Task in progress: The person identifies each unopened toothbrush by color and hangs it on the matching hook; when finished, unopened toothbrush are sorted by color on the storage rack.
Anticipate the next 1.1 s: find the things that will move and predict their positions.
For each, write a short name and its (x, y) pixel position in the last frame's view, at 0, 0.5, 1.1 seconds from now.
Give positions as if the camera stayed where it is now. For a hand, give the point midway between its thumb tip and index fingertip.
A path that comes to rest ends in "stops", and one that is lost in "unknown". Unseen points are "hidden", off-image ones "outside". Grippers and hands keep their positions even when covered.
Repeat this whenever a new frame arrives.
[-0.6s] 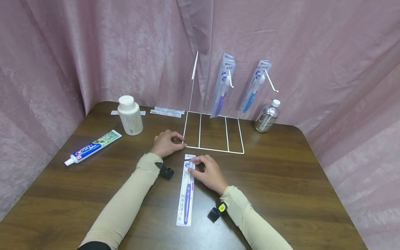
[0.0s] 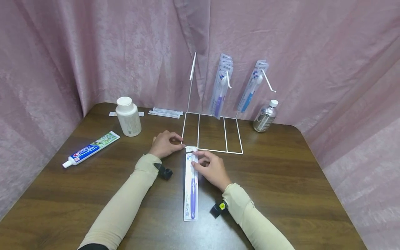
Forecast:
packaged purple toothbrush: (191, 183) (217, 123) (219, 104)
right hand: (191, 158) (224, 108) (224, 92)

